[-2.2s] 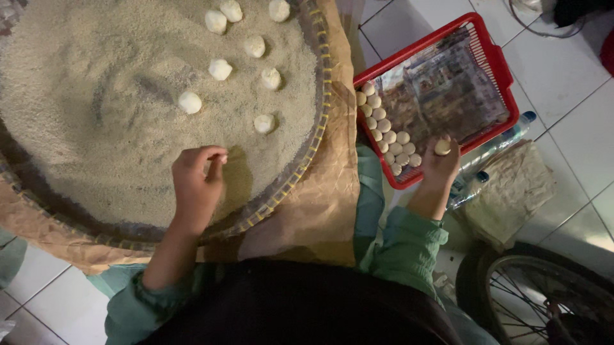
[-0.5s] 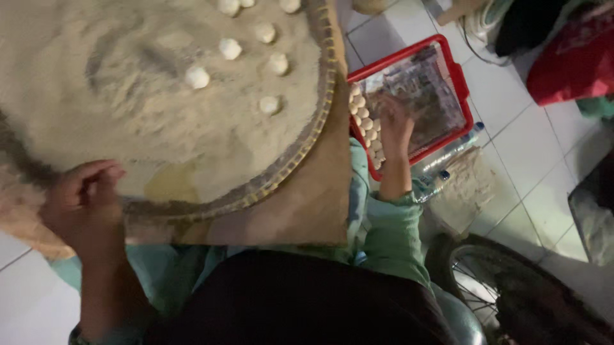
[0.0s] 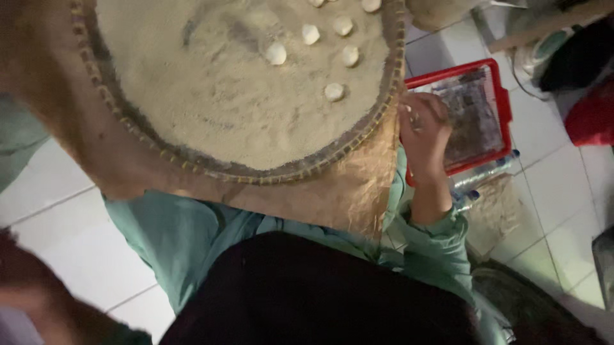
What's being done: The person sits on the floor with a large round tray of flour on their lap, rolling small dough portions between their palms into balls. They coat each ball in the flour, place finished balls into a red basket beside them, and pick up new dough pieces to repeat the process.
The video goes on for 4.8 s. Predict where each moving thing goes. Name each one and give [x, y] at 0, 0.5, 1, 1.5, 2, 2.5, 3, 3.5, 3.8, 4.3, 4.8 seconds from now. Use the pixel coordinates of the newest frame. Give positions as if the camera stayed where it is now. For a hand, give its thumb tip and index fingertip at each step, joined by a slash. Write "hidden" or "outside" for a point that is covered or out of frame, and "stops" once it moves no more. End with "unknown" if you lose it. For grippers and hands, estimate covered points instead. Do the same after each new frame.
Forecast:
round woven bamboo tray: [240, 38] [240, 38] [240, 38] [240, 38] [240, 38] [247, 47] [252, 37] [273, 27] [264, 31] [262, 40] [243, 41]
brown paper sheet: [331, 196] [331, 196] [331, 196] [328, 165] [339, 147] [342, 148] [78, 95] stops
left hand: [9, 245]/[14, 241] [85, 277]/[73, 273] [173, 203]/[169, 195] [216, 166]/[214, 148] [234, 157]/[239, 138] [281, 167]/[280, 156] [293, 153]/[291, 147] [282, 121]/[281, 122] [273, 128]/[277, 117] [274, 163]/[264, 122] [271, 169]/[260, 147]
right hand: [404, 110]/[405, 103] [497, 250]/[494, 237] [339, 214]/[338, 201] [347, 202]/[343, 194] [360, 185]/[358, 182] [379, 182]/[378, 174] [400, 171]/[402, 167] [358, 97]/[359, 92] [321, 82]/[322, 77] [313, 110]/[312, 103] [332, 105]/[330, 93]

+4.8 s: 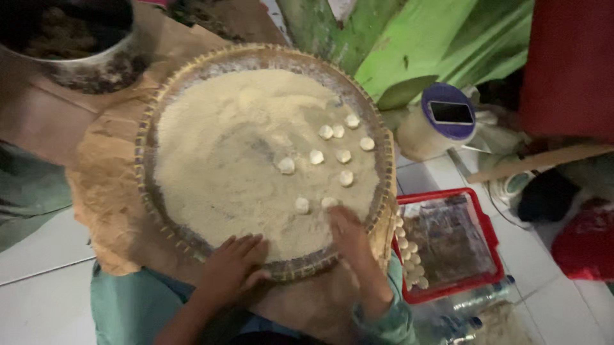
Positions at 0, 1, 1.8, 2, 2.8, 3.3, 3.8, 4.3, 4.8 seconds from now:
left hand: [268, 275]/[261, 251] [276, 264]/[269, 244] [271, 261]/[267, 242] [268, 264]/[264, 242] [270, 254]/[266, 240] [274, 261]/[271, 247] [273, 258]/[269, 242] [269, 257]/[267, 237] [254, 256]/[256, 242]
right hand: [333, 219]/[332, 209] [333, 141]/[342, 120] [345, 156]/[359, 136] [271, 166]/[276, 148] [217, 129]/[218, 106] [322, 148]/[330, 123] [244, 194]/[236, 186] [219, 146]/[218, 133] [295, 139]/[300, 117]

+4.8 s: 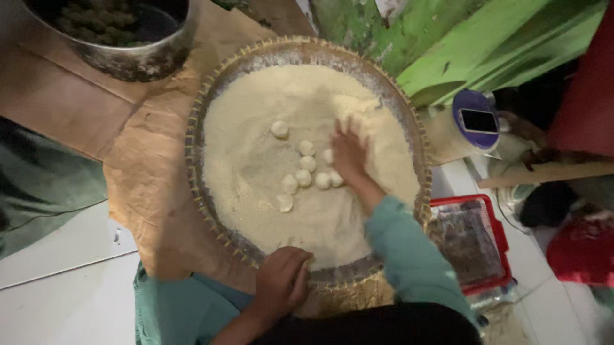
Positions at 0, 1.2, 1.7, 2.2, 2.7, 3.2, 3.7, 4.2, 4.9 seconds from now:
left hand: [304, 268]/[307, 254] [290, 265]/[292, 251] [289, 262]/[294, 246] [275, 203]/[263, 180] [330, 212]/[326, 198] [323, 204]/[342, 187] [304, 206]/[317, 197] [314, 203]/[324, 196] [371, 209]/[360, 184]
right hand: [330, 141]/[336, 117] [299, 230]/[290, 204] [256, 138]/[257, 112] [336, 211]/[341, 183] [365, 222]/[360, 220] [338, 203]/[342, 183] [315, 218]/[324, 195] [332, 222]/[333, 193] [373, 223]/[374, 201]

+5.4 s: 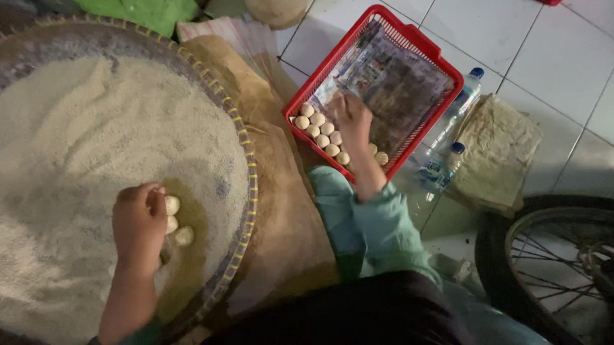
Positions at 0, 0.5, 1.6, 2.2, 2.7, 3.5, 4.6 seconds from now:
small dough ball: [335, 103] hidden [312, 120] stops
small dough ball: [110, 262] [109, 237] hidden hidden hidden [331, 113] [324, 119]
left hand: [159, 194]/[161, 189] [78, 227]/[96, 220] [59, 294]/[61, 238] [59, 291]/[67, 226] [76, 261]/[64, 215] [113, 219]/[130, 203] [56, 301]/[77, 233]
right hand: [336, 98]/[338, 108] [335, 99]/[333, 92] [112, 259]/[90, 225] [118, 273]/[94, 242] [136, 259]/[112, 234] [327, 106]/[325, 104] [99, 285]/[81, 246]

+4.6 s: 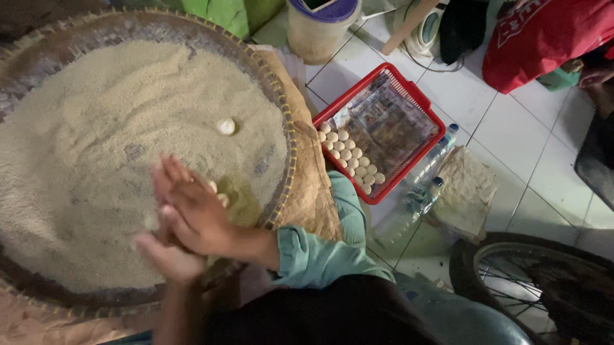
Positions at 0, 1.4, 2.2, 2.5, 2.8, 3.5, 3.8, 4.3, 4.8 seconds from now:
small dough ball: hidden [173, 235] [336, 129] stops
small dough ball: [217, 166] [217, 166] [184, 159] [163, 198] hidden hidden hidden hidden [228, 200]
left hand: [104, 234]/[138, 178] [112, 199]/[101, 173] [175, 189]/[161, 175] [126, 183]/[142, 178] [158, 197]/[180, 175] [123, 233]/[144, 175] [144, 226]/[140, 180] [136, 221]/[138, 179] [135, 188]/[130, 146]
right hand: [156, 222]/[144, 188] [165, 246]/[152, 227] [333, 122]/[333, 117] [309, 114]/[317, 99] [171, 234]/[163, 203] [163, 232]/[149, 200] [169, 230]/[160, 187] [160, 228]/[162, 178] [202, 225]/[192, 195]

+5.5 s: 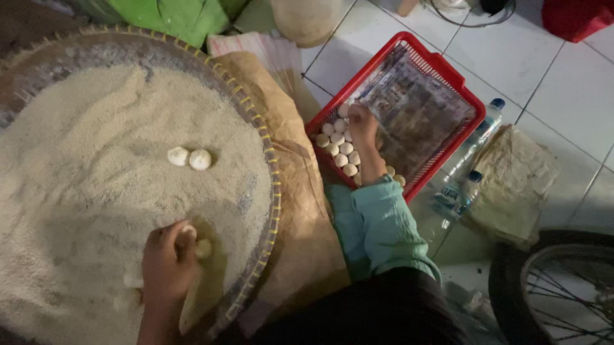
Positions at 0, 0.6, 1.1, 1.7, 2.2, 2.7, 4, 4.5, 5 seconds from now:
small dough ball: [187, 233] [143, 260] hidden hidden hidden hidden [340, 151] [355, 120] [347, 136]
left hand: [193, 234]/[188, 222] [123, 243]/[132, 245] [112, 252]/[139, 212] [79, 288]/[99, 229] [58, 303]/[74, 244] [57, 310]/[91, 250] [206, 245]/[201, 224] [203, 247]/[200, 232] [179, 240]/[200, 232]
right hand: [349, 105]/[348, 99] [351, 101]/[350, 91] [130, 283]/[112, 248] [119, 279]/[101, 243] [126, 292]/[98, 268] [92, 325]/[66, 309] [354, 122]/[341, 124] [362, 113]/[356, 108] [181, 247]/[167, 222]

